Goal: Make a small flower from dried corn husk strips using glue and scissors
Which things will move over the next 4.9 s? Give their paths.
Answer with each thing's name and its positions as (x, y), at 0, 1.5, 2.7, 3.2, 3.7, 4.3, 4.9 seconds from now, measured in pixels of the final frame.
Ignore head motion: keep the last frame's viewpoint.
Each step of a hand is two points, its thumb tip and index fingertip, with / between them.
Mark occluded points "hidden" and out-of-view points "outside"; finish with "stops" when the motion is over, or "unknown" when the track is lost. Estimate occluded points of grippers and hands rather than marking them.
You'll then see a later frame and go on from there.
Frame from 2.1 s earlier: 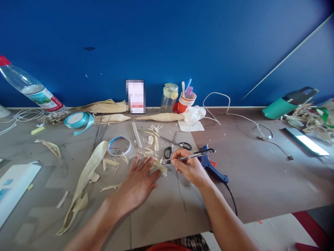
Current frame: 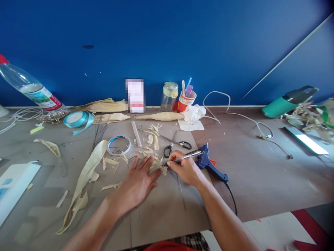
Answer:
black and silver pen: (184, 158) (183, 158) (184, 171) (188, 164) (187, 161) stops
left hand: (154, 181)/(161, 172) (154, 182)/(160, 172) (155, 183)/(164, 169) (161, 191)/(165, 172) stops
right hand: (170, 162)/(171, 164) (166, 161)/(167, 162) (167, 166)/(161, 160) (169, 162)/(162, 158) (169, 166)/(167, 167) stops

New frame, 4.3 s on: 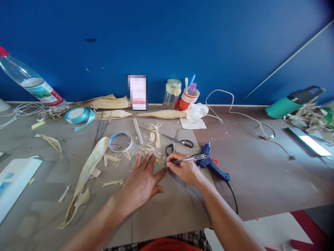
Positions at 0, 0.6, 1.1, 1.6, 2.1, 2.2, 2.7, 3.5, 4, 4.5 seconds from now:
black and silver pen: (188, 159) (188, 159) (189, 159) (188, 158) (188, 159) (188, 159) (189, 159) (196, 154) (185, 160) (182, 158)
right hand: (170, 163)/(168, 165) (171, 163)/(168, 165) (172, 164)/(170, 166) (171, 163)/(168, 165) (171, 163)/(168, 165) (172, 164)/(169, 165) (173, 164)/(171, 166) (175, 160)/(174, 163) (166, 161)/(164, 162) (164, 161)/(162, 161)

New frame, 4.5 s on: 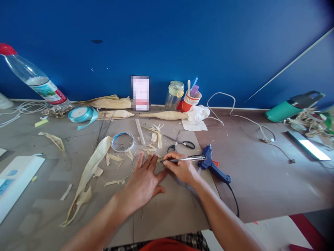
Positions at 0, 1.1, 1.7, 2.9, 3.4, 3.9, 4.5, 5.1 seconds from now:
black and silver pen: (184, 159) (184, 158) (184, 159) (187, 160) (189, 159) (191, 158) (193, 158) (187, 175)
right hand: (166, 162)/(164, 162) (166, 161)/(165, 161) (166, 161)/(164, 162) (171, 162)/(167, 163) (173, 163)/(169, 163) (174, 163)/(172, 165) (175, 164)/(175, 167) (170, 162)/(166, 153)

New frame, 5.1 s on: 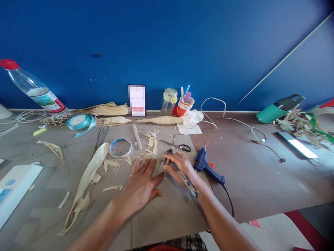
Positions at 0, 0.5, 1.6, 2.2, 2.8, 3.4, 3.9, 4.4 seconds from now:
black and silver pen: (183, 177) (182, 174) (172, 175) (148, 154) stops
small pointed corn husk piece: (159, 165) (160, 161) (131, 148) (129, 145) (132, 145) (133, 146) (130, 145) (138, 149)
black-handled scissors: (174, 146) (174, 146) (174, 146) (174, 146) (172, 147) (181, 142) (157, 151) (157, 157)
left hand: (160, 191)/(166, 174) (160, 178)/(164, 166) (141, 154)/(141, 158) (137, 151)/(135, 153) (139, 154)/(138, 153) (139, 153)/(139, 156) (136, 151)/(136, 157) (142, 156)/(141, 161)
right hand: (167, 165)/(163, 157) (173, 159)/(167, 154) (169, 161)/(165, 151) (172, 148)/(170, 134) (170, 154)/(176, 148) (183, 146)/(176, 142) (156, 162)/(153, 150) (150, 168)/(153, 153)

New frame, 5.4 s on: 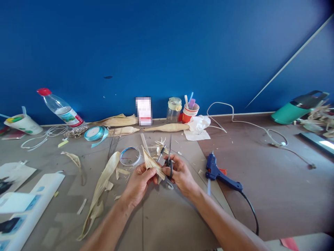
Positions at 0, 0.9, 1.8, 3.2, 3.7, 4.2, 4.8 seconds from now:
small pointed corn husk piece: (151, 163) (133, 158) (132, 157) (130, 157) stops
black-handled scissors: (170, 159) (169, 180) (163, 188) (160, 185) (158, 185) stops
left hand: (157, 168)/(160, 168) (135, 164)/(139, 163) (134, 165)/(137, 165) stops
right hand: (163, 168)/(165, 159) (184, 201)/(164, 187) (172, 201)/(159, 195) (168, 200)/(155, 195) (166, 200)/(154, 194) (163, 200)/(155, 193) (163, 199)/(155, 193)

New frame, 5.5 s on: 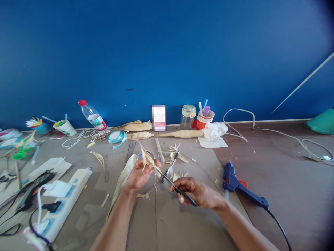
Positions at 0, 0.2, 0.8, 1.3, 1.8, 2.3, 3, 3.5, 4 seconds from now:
small pointed corn husk piece: (148, 158) (148, 158) (149, 157) (152, 157) (152, 157) (153, 157) (152, 156) (156, 153) (159, 154)
left hand: (152, 166)/(154, 165) (152, 165)/(154, 164) (152, 165)/(155, 163) (155, 165)/(160, 160) (156, 166)/(160, 160) (156, 165)/(160, 160) (157, 165)/(160, 162) (155, 162)/(154, 160) (156, 162)/(157, 161)
right hand: (176, 200)/(172, 194) (175, 199)/(172, 193) (175, 200)/(172, 193) (174, 198)/(171, 191) (173, 196)/(169, 191) (173, 197)/(170, 190) (173, 194)/(171, 189) (176, 194)/(173, 189) (176, 190)/(172, 187)

